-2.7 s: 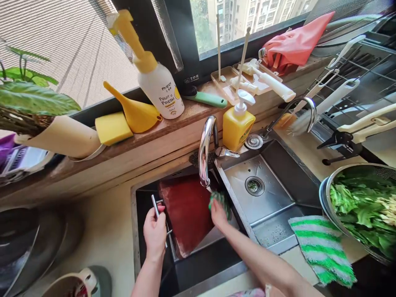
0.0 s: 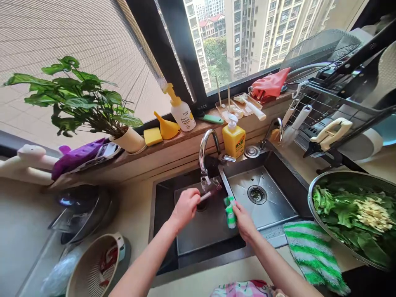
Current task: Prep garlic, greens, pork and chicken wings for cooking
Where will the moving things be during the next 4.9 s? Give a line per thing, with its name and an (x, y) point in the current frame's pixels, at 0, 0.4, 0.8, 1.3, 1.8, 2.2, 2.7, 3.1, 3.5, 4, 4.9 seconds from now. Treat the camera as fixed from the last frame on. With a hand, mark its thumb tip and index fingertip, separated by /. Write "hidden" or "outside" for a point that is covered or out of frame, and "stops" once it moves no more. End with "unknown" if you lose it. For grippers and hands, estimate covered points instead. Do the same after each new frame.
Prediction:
dark red cutting board with metal handle: (209, 188) (196, 221) (193, 217) (190, 212) (194, 198) (195, 196) (205, 202) (210, 194) (210, 194) (210, 195) (188, 216)
small green-and-white striped dishcloth: (230, 211) (215, 205) (211, 189) (184, 199) (216, 191) (205, 184) (211, 180) (216, 207) (229, 212) (234, 207) (234, 207)
left hand: (195, 203)/(200, 205) (205, 249)/(205, 254) (193, 238)/(196, 239) (191, 226)/(194, 233) (190, 199)/(195, 199) (188, 179)/(192, 177) (194, 184)/(191, 171) (205, 176)/(207, 168) unknown
right hand: (231, 205)/(228, 202) (211, 216)/(206, 212) (202, 193)/(204, 191) (181, 204)/(178, 205) (214, 188)/(212, 192) (202, 182)/(198, 178) (211, 177)/(209, 174) (214, 213)/(212, 204) (231, 201)/(228, 201) (233, 180)/(232, 174) (227, 224)/(227, 223)

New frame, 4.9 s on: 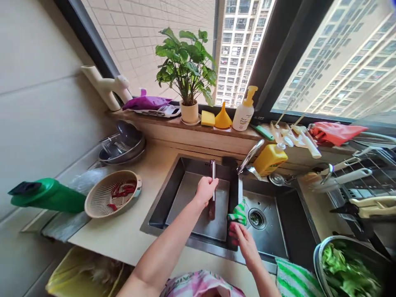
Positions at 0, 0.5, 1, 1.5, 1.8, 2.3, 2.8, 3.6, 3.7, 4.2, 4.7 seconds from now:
dark red cutting board with metal handle: (212, 196) (194, 216) (192, 238) (191, 267) (195, 259) (195, 272) (192, 282) (193, 293) (195, 294) (202, 296) outside
left hand: (217, 179)/(215, 187) (201, 191)/(195, 197) unknown
right hand: (236, 223)/(231, 222) (221, 247)/(219, 249) (237, 237)/(231, 230) (218, 249)/(215, 243) (221, 259)/(215, 253) (218, 279)/(213, 274) (250, 263)/(243, 245) (213, 259)/(214, 257) (202, 259)/(214, 262) (202, 273)/(212, 269) outside/(214, 288)

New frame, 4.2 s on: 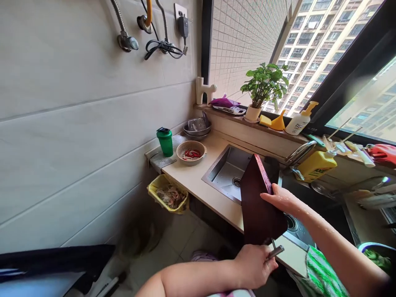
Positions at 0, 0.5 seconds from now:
left hand: (278, 267)/(279, 267) (243, 252)/(240, 246)
right hand: (261, 194)/(267, 195) (267, 203)/(269, 202)

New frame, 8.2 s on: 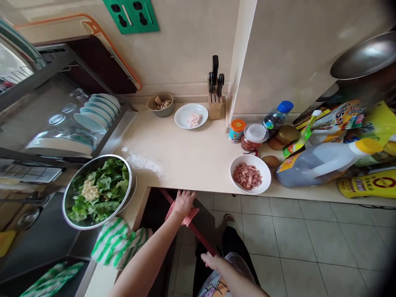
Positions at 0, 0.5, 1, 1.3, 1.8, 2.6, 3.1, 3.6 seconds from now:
steel bowl of greens and chopped garlic: (98, 191) (98, 191) (98, 191) (98, 191) (126, 176) (165, 154) (167, 154) (162, 152)
white plate of pork fat: (191, 116) (191, 116) (191, 116) (191, 116) (190, 117) (216, 194) (213, 202) (206, 180)
pink rubber gloves: (183, 214) (188, 196) stops

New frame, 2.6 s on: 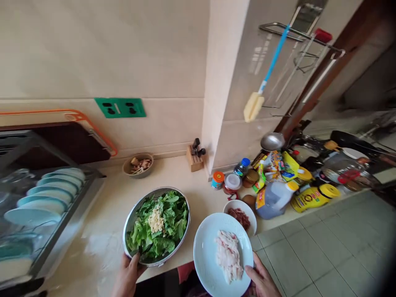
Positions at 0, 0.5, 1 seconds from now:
white plate of pork fat: (223, 254) (225, 267) (208, 241)
left hand: (142, 250)/(138, 247) (156, 256)/(151, 250) (150, 256)/(145, 247)
right hand: (246, 261)/(243, 247) (245, 269)/(239, 256) (223, 248)/(221, 235)

